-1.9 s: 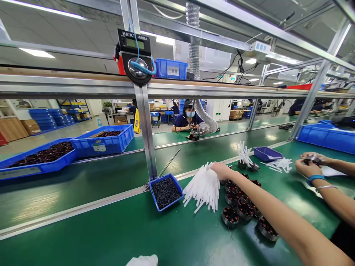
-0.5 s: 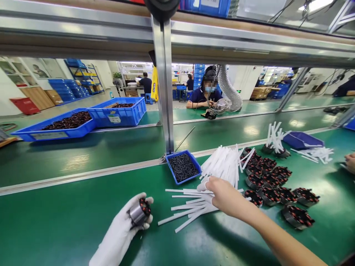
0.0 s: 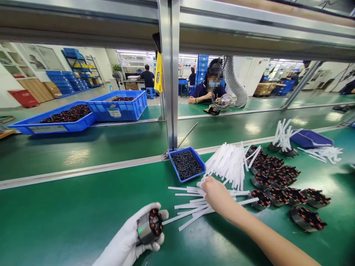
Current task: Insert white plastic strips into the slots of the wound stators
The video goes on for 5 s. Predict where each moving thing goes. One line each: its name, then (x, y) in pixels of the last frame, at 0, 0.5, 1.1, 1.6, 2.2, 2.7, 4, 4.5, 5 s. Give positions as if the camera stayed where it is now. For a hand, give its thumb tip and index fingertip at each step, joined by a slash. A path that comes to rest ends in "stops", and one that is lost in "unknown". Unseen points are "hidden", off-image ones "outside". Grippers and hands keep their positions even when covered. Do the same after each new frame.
wound stator with steel core: (150, 226) (159, 235) (166, 229) (170, 233) (171, 235) (171, 237) (173, 247) (167, 242) (159, 232)
white plastic strip: hidden (220, 197) (191, 220) (222, 220) (223, 219) (222, 222) (222, 218) (212, 219) (212, 223)
white plastic strip: hidden hidden (216, 210) (216, 210) (216, 210) (216, 210) (216, 210) (225, 213) (227, 194)
left hand: (155, 221)/(158, 206) (166, 232)/(170, 216) (168, 232)/(171, 211) (171, 228)/(172, 214) (172, 230)/(173, 214) (167, 234)/(173, 216) (163, 245)/(176, 222) (167, 233)/(172, 221) (167, 222)/(167, 208)
right hand: (206, 190)/(203, 194) (201, 196)/(199, 196) (184, 221)/(178, 221) (181, 227)/(177, 235) (184, 230)/(177, 235) (183, 229)/(179, 231) (188, 237)/(183, 240) (212, 181)/(216, 188) (214, 184)/(212, 185)

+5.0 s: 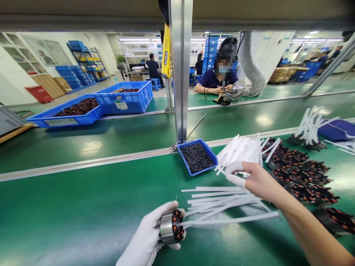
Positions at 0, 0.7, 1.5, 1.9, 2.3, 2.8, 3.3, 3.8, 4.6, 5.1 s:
wound stator with steel core: (171, 226) (182, 226) (184, 226) (184, 229) (185, 234) (185, 242) (185, 241) (185, 241) (172, 230) (173, 230)
white plastic strip: (229, 220) (246, 240) hidden hidden hidden hidden hidden hidden (240, 231) (238, 228)
white plastic strip: (248, 192) (205, 208) (197, 216) (197, 216) (195, 219) hidden hidden hidden (232, 221) (230, 219)
white plastic strip: hidden hidden hidden hidden hidden hidden hidden hidden (218, 191) (225, 187)
left hand: (179, 218)/(178, 201) (184, 225)/(184, 206) (186, 225)/(182, 205) (182, 227)/(182, 207) (176, 239)/(188, 214) (172, 245)/(189, 221) (172, 245)/(190, 221) (173, 245)/(189, 220) (185, 222)/(180, 202) (187, 223)/(186, 210)
right hand: (228, 178)/(226, 179) (201, 216)/(202, 219) (194, 222)/(192, 216) (194, 223)/(190, 219) (195, 224)/(194, 229) (210, 238)/(196, 236) (199, 233)/(195, 236) (197, 234)/(194, 236) (215, 190)/(214, 194) (218, 188)/(216, 192)

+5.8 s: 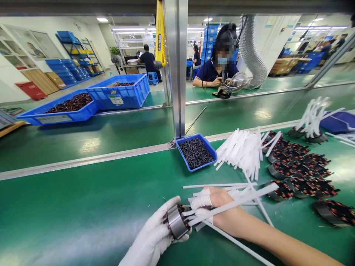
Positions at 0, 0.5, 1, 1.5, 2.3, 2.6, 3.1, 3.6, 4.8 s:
wound stator with steel core: (177, 221) (179, 220) (176, 219) (184, 223) (185, 232) (188, 236) (187, 238) (187, 238) (169, 231)
white plastic strip: (233, 205) (250, 233) (231, 201) (245, 222) (232, 243) (216, 252) (217, 254) (215, 253) (228, 208)
white plastic strip: (236, 242) (228, 251) hidden hidden hidden hidden hidden hidden (254, 240)
white plastic strip: (194, 211) (191, 213) (190, 214) (172, 226) hidden hidden hidden hidden (223, 208)
left hand: (179, 222)/(180, 200) (182, 216)/(180, 201) (177, 218)/(178, 199) (180, 227)/(182, 203) (174, 235)/(188, 210) (174, 241)/(190, 217) (174, 240)/(189, 220) (174, 241)/(188, 218) (176, 220)/(170, 190)
right hand: (199, 209)/(197, 218) (194, 214)/(191, 222) (193, 213)/(196, 221) (194, 213)/(195, 223) (192, 217)/(190, 223) (201, 222)/(196, 231) (206, 226)/(197, 233) (202, 225)/(196, 232) (200, 184)/(199, 187)

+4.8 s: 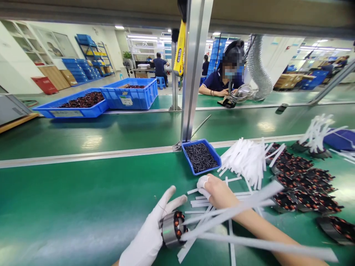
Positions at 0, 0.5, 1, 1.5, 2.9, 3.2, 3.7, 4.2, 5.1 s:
wound stator with steel core: (174, 229) (174, 224) (186, 222) (187, 222) (186, 233) (187, 235) (169, 215) (149, 202) (175, 215)
white plastic strip: (233, 212) (227, 209) (214, 186) (221, 187) hidden hidden (224, 203) (184, 160) (204, 182)
white plastic strip: (258, 245) (239, 235) (241, 250) (241, 254) (251, 237) (250, 234) (227, 227) (211, 186) hidden
white plastic strip: (227, 211) (237, 230) (228, 250) (229, 250) hidden hidden (217, 209) (217, 202) hidden
white plastic strip: (214, 185) (218, 196) (204, 210) (178, 222) hidden hidden (197, 195) (192, 172) hidden
white plastic strip: hidden hidden hidden hidden hidden hidden hidden (196, 229) (200, 200)
left hand: (182, 218)/(175, 190) (181, 220)/(177, 197) (188, 224)/(182, 200) (187, 229)/(184, 201) (181, 233)/(198, 217) (181, 231)/(196, 218) (170, 211)/(176, 198) (152, 197)/(142, 171) (174, 225)/(180, 198)
right hand: (203, 188)/(202, 191) (204, 208)/(204, 216) (198, 219)/(193, 222) (198, 219)/(198, 223) (195, 223)/(186, 218) (197, 226)/(184, 214) (209, 193)/(205, 187) (200, 225)/(201, 233) (202, 198)/(199, 199)

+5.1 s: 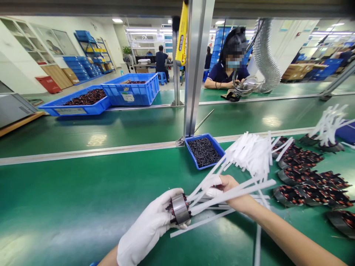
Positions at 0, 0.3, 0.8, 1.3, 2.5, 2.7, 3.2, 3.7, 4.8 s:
wound stator with steel core: (180, 208) (188, 208) (189, 213) (190, 215) (192, 228) (192, 228) (192, 228) (192, 227) hidden
white plastic strip: (208, 176) (212, 170) (212, 170) (211, 169) (211, 177) (209, 177) (214, 175) (216, 176) hidden
white plastic strip: (204, 194) (205, 197) (206, 203) (208, 203) hidden hidden hidden hidden hidden
white plastic strip: (258, 235) (258, 235) (258, 235) (258, 235) (258, 235) (258, 235) (258, 235) (258, 235) (255, 253)
left hand: (179, 218)/(184, 192) (184, 221)/(188, 192) (191, 212)/(190, 195) (190, 215)/(191, 197) (182, 227)/(197, 207) (183, 227)/(197, 206) (181, 226)/(196, 208) (178, 228)/(196, 207) unknown
right hand: (206, 192)/(204, 193) (199, 203)/(198, 203) (200, 212)/(199, 216) (200, 211)/(195, 211) (204, 221)/(198, 225) (203, 219)/(200, 226) (204, 216)/(200, 224) (204, 214)/(201, 222) (259, 232)/(250, 233)

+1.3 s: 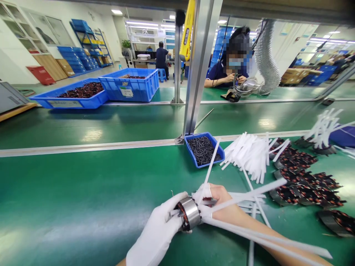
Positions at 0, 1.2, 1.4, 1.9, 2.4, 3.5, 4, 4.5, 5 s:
wound stator with steel core: (189, 213) (190, 226) (191, 225) (190, 225) (190, 225) hidden (146, 189) (145, 194) (154, 191)
white plastic strip: (211, 167) (210, 175) (209, 175) (213, 173) (216, 174) hidden (176, 153) (184, 169) (179, 159)
white plastic strip: (206, 201) hidden hidden hidden hidden hidden (193, 168) (196, 189) (196, 179)
white plastic strip: (253, 233) (253, 233) (253, 233) (253, 233) (253, 233) (253, 249) (282, 218) hidden hidden
white plastic strip: hidden hidden hidden hidden hidden (223, 202) (223, 202) (219, 197) (217, 192)
left hand: (189, 212)/(190, 194) (181, 224)/(195, 205) (181, 224)/(195, 203) (179, 223)/(195, 205) (177, 225)/(195, 204) unknown
right hand: (199, 209)/(194, 208) (202, 219)/(196, 223) (201, 216)/(198, 223) (203, 214)/(199, 221) (202, 211)/(199, 219) (257, 230)/(248, 231) (233, 171)/(231, 174) (234, 198)/(229, 204) (235, 203)/(231, 209)

